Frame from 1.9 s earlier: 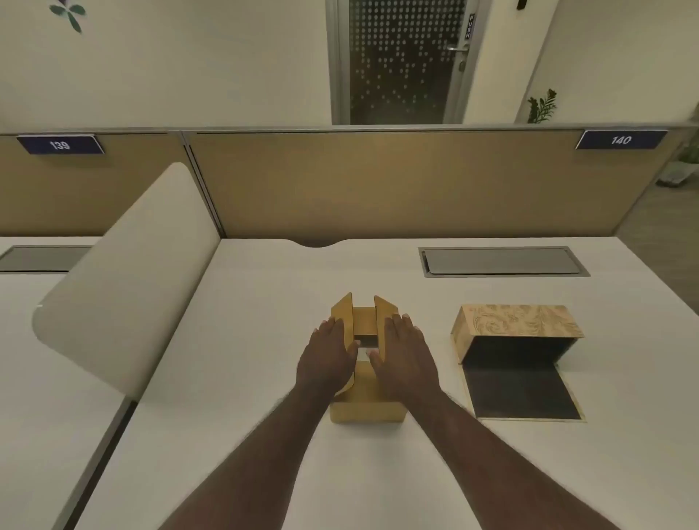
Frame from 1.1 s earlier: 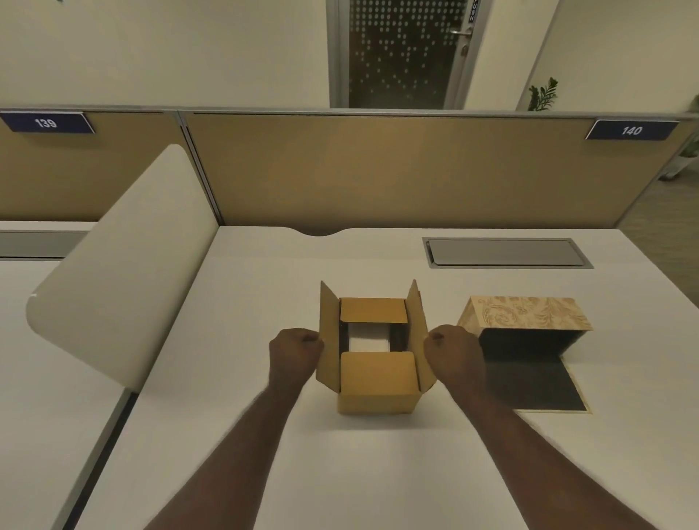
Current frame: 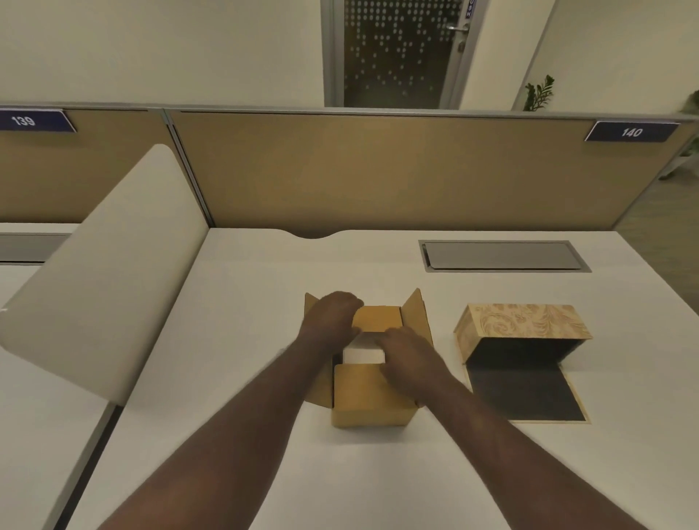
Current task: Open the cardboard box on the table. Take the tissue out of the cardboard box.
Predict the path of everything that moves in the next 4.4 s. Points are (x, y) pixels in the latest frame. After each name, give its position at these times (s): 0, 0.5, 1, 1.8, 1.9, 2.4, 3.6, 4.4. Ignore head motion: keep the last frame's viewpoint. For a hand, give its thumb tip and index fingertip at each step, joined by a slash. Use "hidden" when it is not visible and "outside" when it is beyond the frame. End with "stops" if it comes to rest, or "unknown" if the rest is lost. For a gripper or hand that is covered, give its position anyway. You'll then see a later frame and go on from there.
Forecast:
left hand: (359, 328)/(359, 302) (344, 323)/(348, 310) (349, 274)/(349, 279) (351, 278)/(355, 260) (355, 280)/(355, 258) (372, 347)/(347, 343) (358, 350)/(347, 364) (358, 350)/(347, 362)
right hand: (389, 355)/(381, 348) (392, 363)/(389, 370) (390, 400)/(380, 399) (367, 388)/(363, 381) (374, 344)/(372, 338) (369, 353)/(376, 371) (367, 348)/(370, 373) (366, 349)/(365, 370)

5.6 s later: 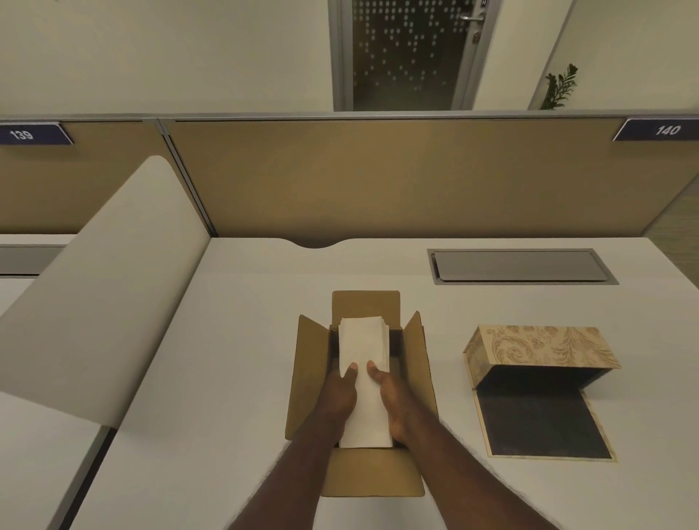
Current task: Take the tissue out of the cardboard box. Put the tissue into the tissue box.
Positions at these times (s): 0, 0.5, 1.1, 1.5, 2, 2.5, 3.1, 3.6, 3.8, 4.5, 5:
stack of white tissues: (365, 380) (368, 370) (448, 353) (600, 372) (689, 425) (637, 448) (584, 450) (583, 427) (584, 423) (578, 419) (575, 405)
left hand: (353, 361)/(352, 374) (355, 342)/(359, 347) (424, 316)/(428, 326) (556, 329)/(526, 328) (618, 357)/(593, 364) (581, 378)/(556, 376) (534, 394)/(514, 387) (515, 392)/(499, 389) (514, 400)/(503, 400) (517, 414)/(500, 416) (519, 406)/(507, 410)
right hand: (369, 360)/(363, 378) (373, 338)/(370, 349) (449, 311)/(431, 329) (571, 324)/(541, 340) (633, 372)/(609, 382) (605, 406)/(578, 421) (590, 469)/(560, 452) (622, 455)/(584, 431) (624, 445)/(590, 424) (607, 419)/(589, 413) (601, 396)/(593, 397)

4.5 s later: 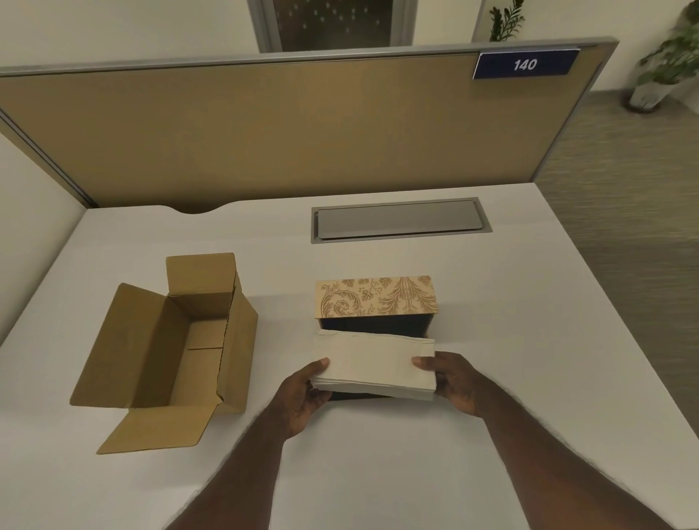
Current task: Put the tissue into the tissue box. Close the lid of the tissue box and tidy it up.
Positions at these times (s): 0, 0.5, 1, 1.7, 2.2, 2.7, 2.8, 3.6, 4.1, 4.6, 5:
stack of white tissues: (375, 364) (379, 348) (377, 337) (374, 335) (376, 332) (377, 334) (377, 336) (374, 365) hidden hidden hidden
beige floral tissue box: (376, 314) (376, 314) (376, 314) (376, 314) (374, 308) (374, 310) (373, 312) (375, 333) (375, 338) (379, 344) (380, 346)
left hand: (329, 363)/(327, 366) (340, 356)/(335, 360) (339, 350)/(334, 357) (341, 348)/(305, 315) (338, 352)/(328, 294) (340, 353)/(322, 289) (340, 352)/(321, 291) (348, 375)/(323, 313) (350, 372)/(325, 321) (346, 379)/(317, 330) (346, 374)/(330, 346)
right hand: (412, 361)/(407, 357) (418, 341)/(415, 342) (415, 334)/(413, 337) (411, 335)/(442, 300) (410, 337)/(425, 273) (408, 335)/(425, 276) (407, 329)/(427, 279) (401, 370)/(423, 306) (402, 363)/(427, 321) (403, 386)/(434, 326) (405, 371)/(426, 341)

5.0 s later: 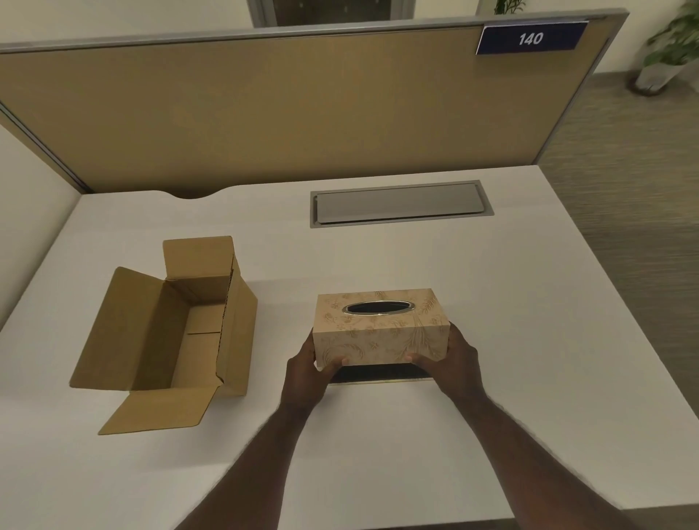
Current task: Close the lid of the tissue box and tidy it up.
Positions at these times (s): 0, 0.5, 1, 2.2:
beige floral tissue box: (380, 328) (381, 334) (382, 338) (382, 345)
left hand: (346, 356)/(330, 329) (345, 367)/(333, 343) (343, 380)/(333, 352) (343, 382)/(333, 359)
right hand: (405, 353)/(426, 323) (409, 369)/(426, 342) (411, 381)/(426, 351) (414, 382)/(426, 362)

